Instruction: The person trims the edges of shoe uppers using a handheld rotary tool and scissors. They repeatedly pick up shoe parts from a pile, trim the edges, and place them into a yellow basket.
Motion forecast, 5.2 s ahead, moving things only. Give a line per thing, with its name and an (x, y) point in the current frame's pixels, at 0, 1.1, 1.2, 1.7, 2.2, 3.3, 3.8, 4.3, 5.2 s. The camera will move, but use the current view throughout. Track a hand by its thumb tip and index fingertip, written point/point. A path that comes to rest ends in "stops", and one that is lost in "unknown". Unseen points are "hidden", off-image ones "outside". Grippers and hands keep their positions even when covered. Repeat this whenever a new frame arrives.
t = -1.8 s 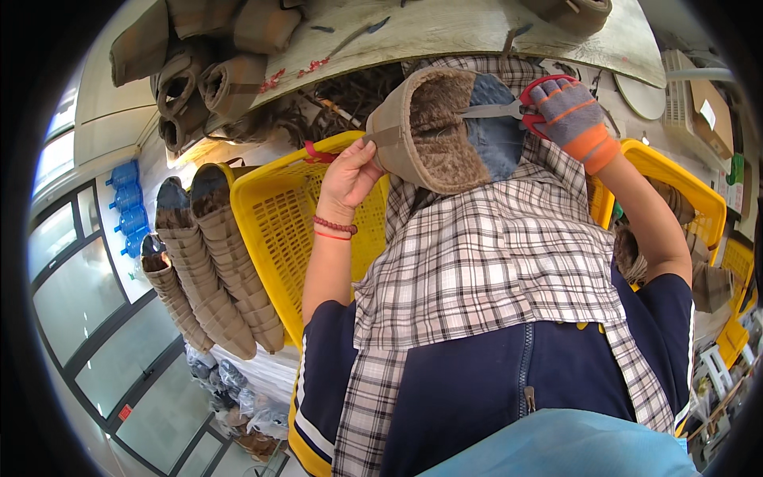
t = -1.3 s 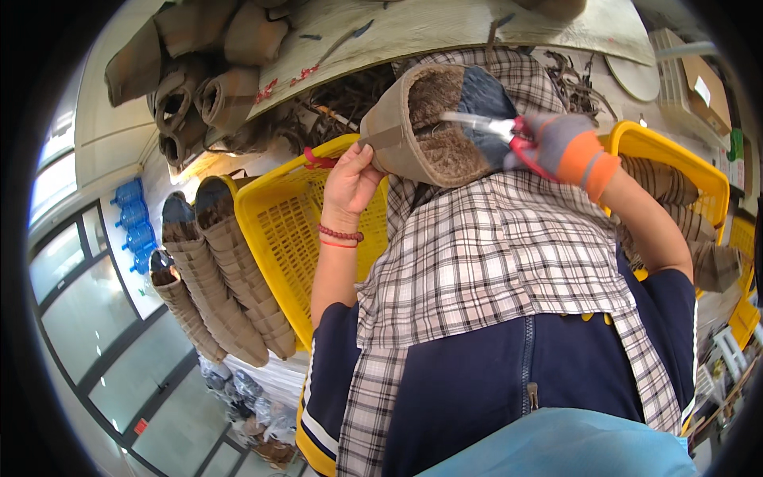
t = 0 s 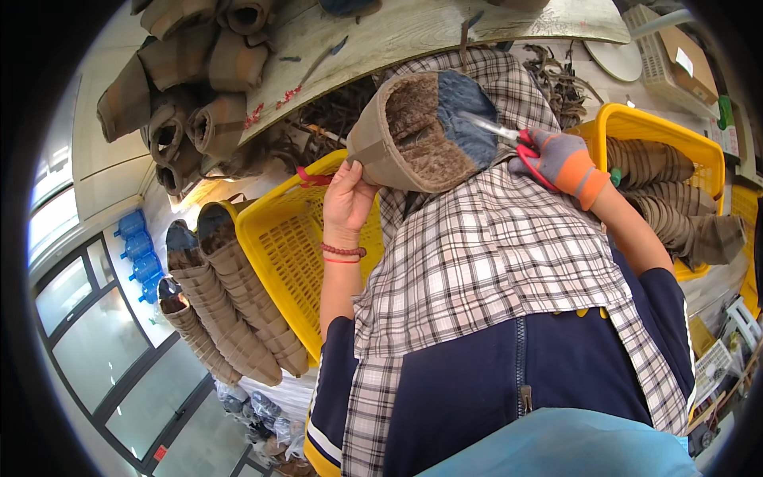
red-handled scissors: (513, 136) (492, 109) (488, 106) (479, 100) (527, 119) (519, 120) (534, 126) (552, 132) (443, 119)
brown fur-lined shoe upper: (417, 131) (416, 131) (418, 130) (419, 130) (349, 2) outside stops
brown fur-lined shoe upper: (176, 57) (176, 57) (176, 57) (176, 57) (176, 57) (176, 57) (173, 7) (147, 82) (403, 142)
left hand: (353, 163)/(364, 144) (351, 156)/(365, 138) (352, 155)/(366, 138) (353, 152)/(367, 136) (336, 74)/(343, 47) outside (188, 25)/(193, 30) (136, 127)/(134, 116) (333, 162)/(353, 151)
right hand: (509, 165)/(531, 143) (517, 117)/(515, 92) (521, 109)/(514, 85) (508, 93)/(504, 75) (527, 141)/(541, 127) (517, 134)/(530, 122) (523, 125)/(537, 113) (537, 131)/(553, 119) (463, 126)/(464, 105)

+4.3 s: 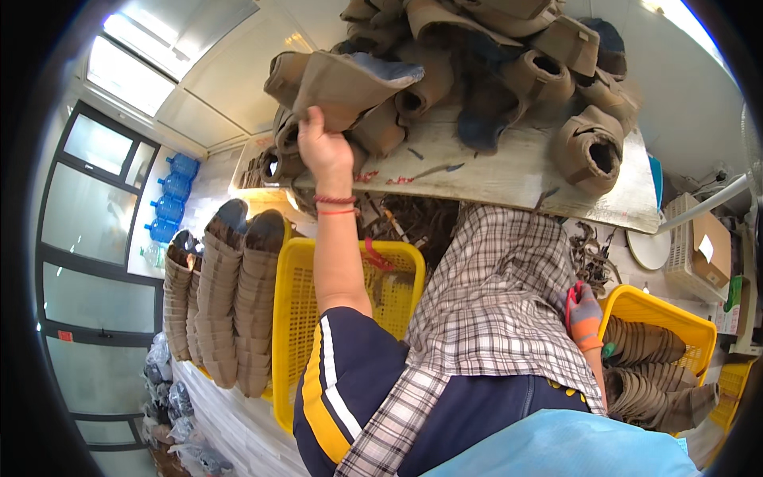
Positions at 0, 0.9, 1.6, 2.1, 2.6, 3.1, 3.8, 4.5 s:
red-handled scissors: (572, 298) (501, 258) (483, 269) (493, 267) (487, 270) (488, 270) (508, 286) (549, 289)
brown fur-lined shoe upper: (348, 88) (464, 262) (459, 265) (462, 265) (461, 264) (462, 264) (468, 265) (454, 211)
left hand: (311, 107)/(311, 97) (409, 247)/(426, 248) (410, 251)/(426, 249) (411, 251)/(426, 249) (414, 251)/(429, 248) (415, 251)/(430, 248) (419, 251)/(432, 247) (413, 219)/(415, 188)
right hand: (562, 294)/(577, 288) (513, 269)/(520, 254) (500, 279)/(508, 266) (507, 280)/(515, 266) (495, 285)/(511, 274) (494, 285)/(514, 274) (508, 311)/(530, 286) (540, 306)/(554, 294)

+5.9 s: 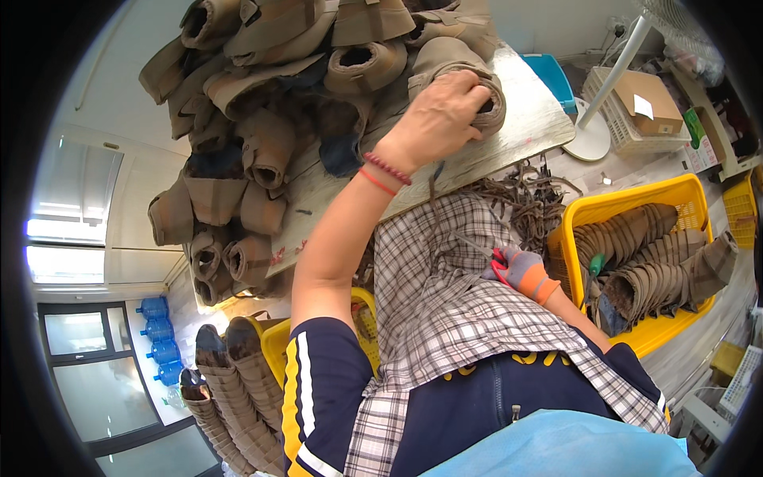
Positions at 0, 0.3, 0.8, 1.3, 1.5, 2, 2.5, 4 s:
red-handled scissors: (495, 258) (496, 256) (494, 253) (496, 258) (494, 253) (494, 252) (504, 260) (511, 257)
stack of nested brown shoe uppers: (453, 74) (453, 74) (453, 74) (465, 98) (465, 94) (469, 134) (452, 137) (448, 127)
brown fur-lined shoe upper: (463, 93) (465, 100) (465, 100) (458, 101) (457, 98) (466, 138) (463, 144) (431, 128)
left hand: (479, 129)/(488, 98) (277, 157)/(251, 147) (353, 154)/(341, 144) (441, 76)/(454, 62) (434, 78)/(444, 66) (447, 111)/(457, 99) (440, 124)/(450, 85) (438, 157)/(433, 143)
right hand: (483, 275)/(501, 259) (482, 274)/(502, 253) (483, 273)/(502, 256) (482, 275)/(498, 259) (481, 269)/(494, 253) (482, 272)/(501, 253) (488, 271)/(505, 256) (497, 264)/(514, 252)

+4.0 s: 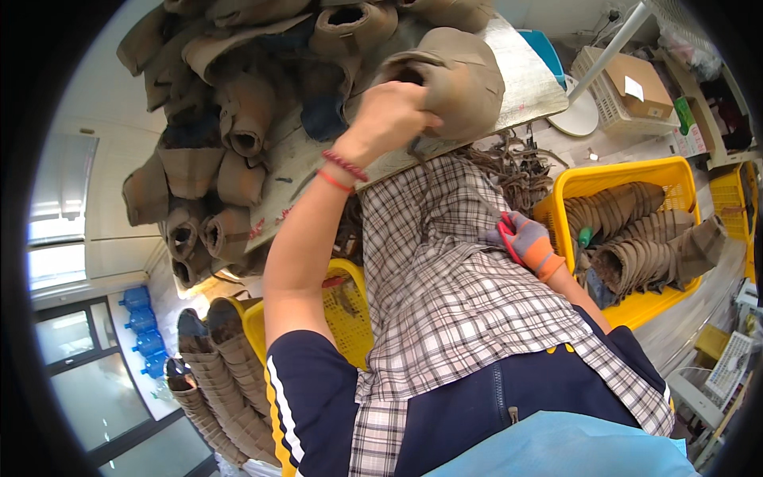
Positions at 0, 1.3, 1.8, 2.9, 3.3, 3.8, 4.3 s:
red-handled scissors: (503, 227) (426, 232) (405, 214) (467, 235) (498, 220) (531, 192) (535, 154)
stack of nested brown shoe uppers: (447, 86) (372, 241) (364, 234) (411, 230) (426, 224) (425, 223) (411, 248)
brown fur-lined shoe upper: (145, 193) (145, 193) (145, 193) (145, 193) (145, 193) (152, 184) (168, 229)
left hand: (432, 119)/(426, 104) (319, 279)/(326, 260) (307, 273)/(321, 250) (353, 273)/(357, 237) (329, 252)/(331, 250) (152, 197)/(140, 199) (176, 295)/(173, 274)
right hand: (489, 234)/(506, 221) (457, 238)/(453, 216) (430, 225)/(437, 218) (443, 262)/(433, 224) (480, 225)/(483, 225) (521, 190)/(511, 187) (522, 181)/(521, 130)

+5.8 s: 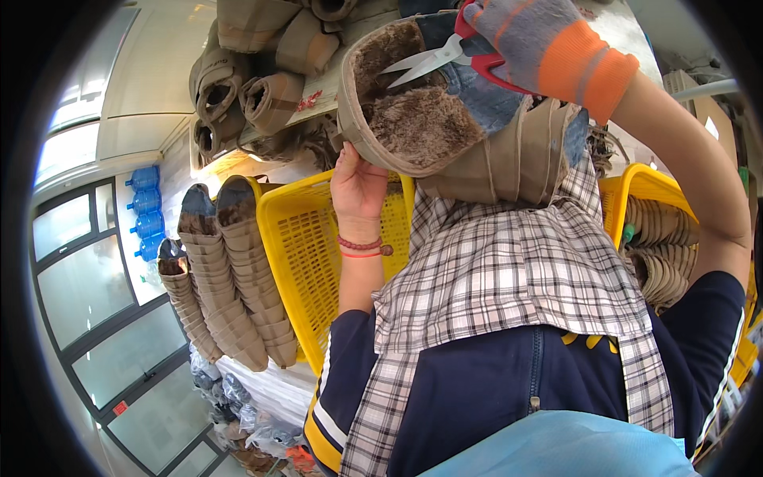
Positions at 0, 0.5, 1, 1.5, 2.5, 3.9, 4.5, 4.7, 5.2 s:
red-handled scissors: (453, 50) (446, 46) (451, 45) (495, 28) (608, 149) (627, 185) (643, 136) (616, 98) (509, 105)
stack of nested brown shoe uppers: (507, 161) (507, 161) (507, 161) (507, 161) (510, 149) (514, 161) (522, 177) stops
brown fur-lined shoe upper: (423, 95) (434, 92) (435, 93) (433, 82) (573, 154) hidden hidden hidden hidden
brown fur-lined shoe upper: (219, 89) (219, 89) (219, 89) (219, 89) (219, 89) (219, 89) (171, 109) (218, 84) (444, 115)
left hand: (346, 145)/(357, 124) (349, 133)/(366, 112) (351, 129)/(368, 110) (347, 125)/(363, 102) (496, 116)/(499, 97) (211, 111)/(197, 119) (136, 150)/(133, 139) (168, 140)/(174, 123) (390, 136)/(404, 123)
right hand: (500, 47)/(503, 22) (480, 26)/(476, 15) (484, 25)/(470, 12) (517, 35)/(514, 6) (578, 166)/(582, 138) (619, 193)/(609, 175) (625, 148)/(622, 118) (601, 118)/(612, 73) (546, 118)/(543, 80)

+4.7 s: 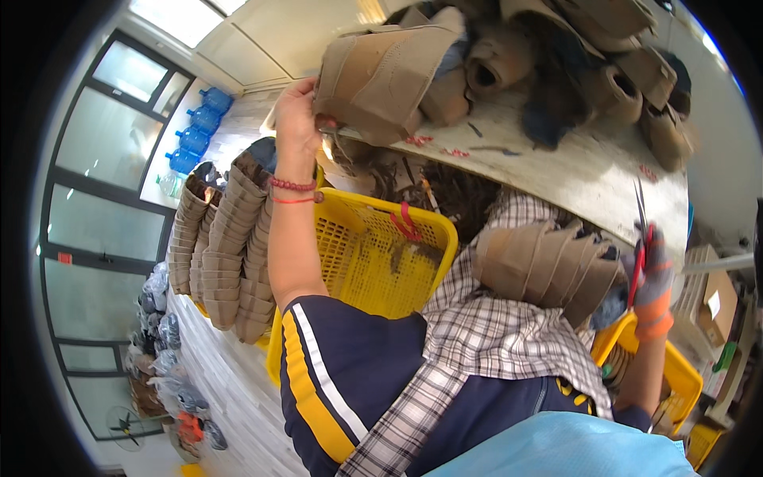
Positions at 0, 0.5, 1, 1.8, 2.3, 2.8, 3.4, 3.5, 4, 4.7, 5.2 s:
red-handled scissors: (641, 244) (570, 224) (546, 217) (652, 239) (667, 268) (642, 231) (664, 240) (681, 252) (643, 333) (602, 331) (650, 315)
brown fur-lined shoe upper: (384, 81) (512, 211) (502, 208) (534, 199) (597, 216) (584, 224) (587, 225) (604, 222) (620, 317) hidden hidden
left hand: (318, 87)/(331, 79) (468, 205)/(481, 202) (469, 209)/(481, 201) (483, 195)/(495, 197) (555, 188)/(568, 198) (543, 199)/(563, 203) (554, 192)/(569, 201) (574, 194)/(588, 210) (586, 289)/(604, 283) (569, 217)/(579, 204) (368, 127)/(362, 122)
right hand: (626, 256)/(646, 226) (589, 243)/(599, 216) (579, 239)/(581, 226) (629, 252)/(639, 240) (660, 280)/(682, 269) (654, 249)/(663, 240) (662, 258)/(674, 253) (660, 260)/(672, 250) (622, 330)/(638, 314) (595, 315)/(593, 305) (645, 318)/(637, 302)

